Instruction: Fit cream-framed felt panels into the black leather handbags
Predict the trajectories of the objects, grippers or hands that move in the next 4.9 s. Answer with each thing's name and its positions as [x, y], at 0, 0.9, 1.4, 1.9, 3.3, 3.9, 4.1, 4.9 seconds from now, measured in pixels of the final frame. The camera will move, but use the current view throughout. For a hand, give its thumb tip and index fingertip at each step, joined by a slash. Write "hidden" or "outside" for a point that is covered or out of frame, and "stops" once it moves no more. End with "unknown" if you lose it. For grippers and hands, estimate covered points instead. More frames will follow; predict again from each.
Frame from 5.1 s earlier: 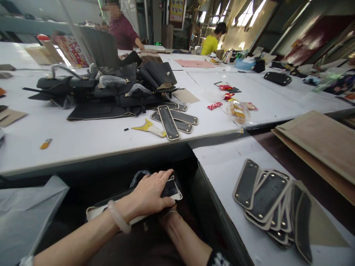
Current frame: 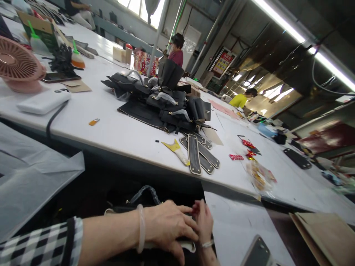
black leather handbag: [147, 248] [146, 245] [154, 239] [151, 239] [153, 233] [152, 230] [152, 231] [146, 226]
cream-framed felt panel: [153, 231] [147, 234] [154, 229] [151, 229] [154, 229] [153, 227] [153, 228] [146, 222]
yellow forked scraper tool: [177, 150] hidden hidden [212, 246] [197, 263] [196, 256] [196, 255] [188, 244]
left hand: outside/[203, 250] [212, 254]/[203, 245] [222, 236]/[203, 250] [192, 254]/[203, 246] [193, 241]/[209, 224] [194, 237]/[208, 220] [193, 236]/[209, 220] [194, 223]/[206, 205]

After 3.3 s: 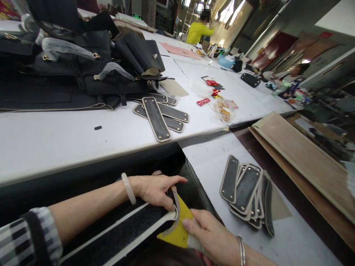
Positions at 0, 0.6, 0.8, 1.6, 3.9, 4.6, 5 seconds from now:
black leather handbag: [125, 240] [124, 237] [123, 239] [111, 243] [114, 264] [117, 252] [113, 254]
cream-framed felt panel: [125, 235] [124, 233] [123, 235] [110, 239] [112, 253] [113, 247] [112, 248]
yellow forked scraper tool: [182, 229] [178, 227] [177, 228] [165, 228] hidden [179, 195] [178, 192]
left hand: [173, 214]/[188, 182] [172, 211]/[187, 180] [171, 211]/[187, 179] [168, 200]/[180, 168] [166, 193]/[162, 208] [162, 193]/[165, 168] [163, 193]/[167, 174]
right hand: [182, 220]/[182, 232] [178, 218]/[179, 233] [177, 217]/[179, 231] [165, 212]/[164, 234] unknown

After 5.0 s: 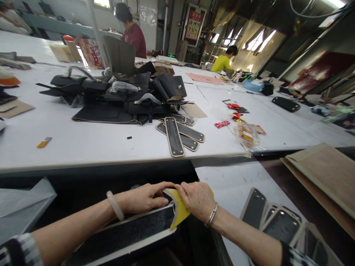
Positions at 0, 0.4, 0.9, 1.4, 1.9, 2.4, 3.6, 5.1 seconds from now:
black leather handbag: [122, 240] [123, 242] [121, 248] [117, 256] [123, 249] [106, 264] [101, 253] [138, 237]
cream-framed felt panel: [122, 235] [123, 237] [118, 241] [116, 245] [121, 242] [111, 251] [104, 249] [137, 225]
yellow forked scraper tool: [182, 205] [183, 210] [182, 217] [185, 228] [163, 203] [113, 212] [95, 217] outside
left hand: [168, 202]/[176, 187] [169, 205]/[180, 195] [171, 206]/[179, 206] [148, 197]/[156, 190] [58, 237]/[88, 222] [55, 250]/[84, 223] [58, 250]/[72, 226] [76, 250]/[102, 254]
right hand: [177, 185]/[184, 195] [176, 188]/[183, 197] [175, 194]/[181, 204] [181, 200]/[186, 213] [155, 188]/[164, 194] [100, 200]/[117, 201] [66, 227]/[92, 211] outside

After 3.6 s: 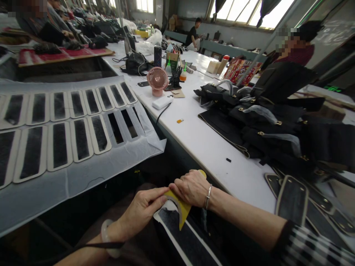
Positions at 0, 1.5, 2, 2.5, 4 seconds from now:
black leather handbag: [183, 240] [194, 261] [195, 259] [197, 257] [213, 258]
cream-framed felt panel: [186, 240] [198, 249] [200, 251] [201, 253] [216, 259]
yellow forked scraper tool: [183, 199] outside [144, 235] [147, 230] [160, 237]
left hand: [168, 200]/[174, 190] [160, 201]/[163, 222] unknown
right hand: [171, 185]/[181, 191] [149, 258]/[136, 257] [153, 221]/[138, 221] [156, 215]/[142, 213] [160, 218]/[145, 224]

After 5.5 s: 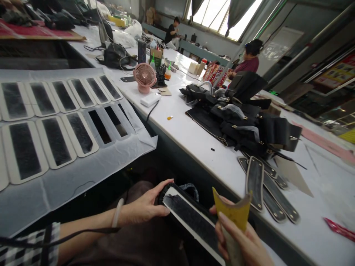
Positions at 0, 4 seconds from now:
black leather handbag: [191, 220] [200, 235]
cream-framed felt panel: [192, 219] [202, 226]
left hand: [167, 214]/[174, 182] [189, 168]/[181, 157]

